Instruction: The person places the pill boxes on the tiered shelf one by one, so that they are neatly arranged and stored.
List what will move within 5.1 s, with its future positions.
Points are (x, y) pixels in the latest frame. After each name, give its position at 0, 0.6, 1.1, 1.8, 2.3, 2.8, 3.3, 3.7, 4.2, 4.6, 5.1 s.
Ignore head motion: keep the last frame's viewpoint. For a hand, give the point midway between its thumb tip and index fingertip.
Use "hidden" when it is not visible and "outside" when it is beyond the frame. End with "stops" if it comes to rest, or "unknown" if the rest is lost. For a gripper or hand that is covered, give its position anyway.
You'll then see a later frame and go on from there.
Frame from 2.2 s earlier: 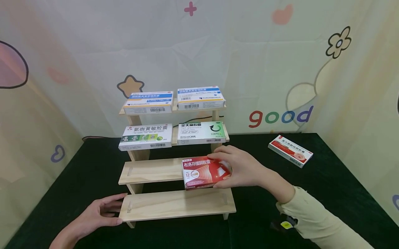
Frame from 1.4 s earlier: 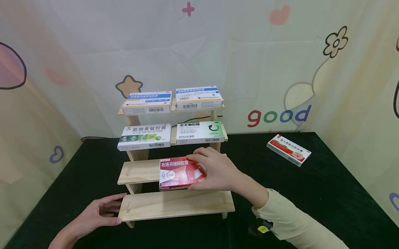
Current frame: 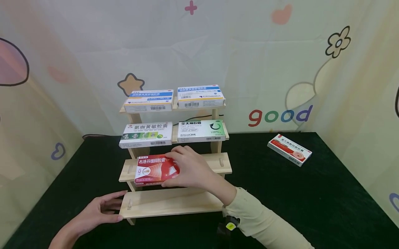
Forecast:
red ibuprofen pill box: (158, 169) (147, 173) (145, 172) stops
right hand: (168, 166) (159, 169) (156, 168) (154, 167) (155, 167) (168, 168) (186, 168) (198, 167) (224, 161) (241, 155) (259, 149)

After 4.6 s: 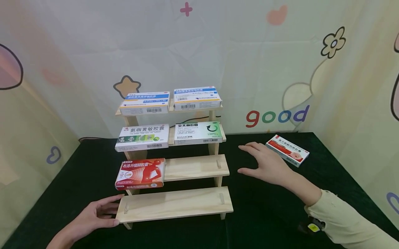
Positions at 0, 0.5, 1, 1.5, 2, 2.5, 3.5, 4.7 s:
white pill box with red stripe: (287, 150) (287, 150) (287, 150) (287, 150) (287, 151) (288, 151) (288, 151) (267, 150)
right hand: (238, 157) (256, 150) (270, 147) (281, 147) (287, 149) (291, 152) (297, 155) (280, 152)

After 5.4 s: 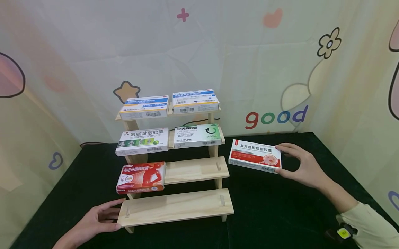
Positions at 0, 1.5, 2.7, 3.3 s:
white pill box with red stripe: (255, 156) (240, 166) (208, 167) (200, 167)
right hand: (273, 157) (259, 164) (229, 163) (222, 163)

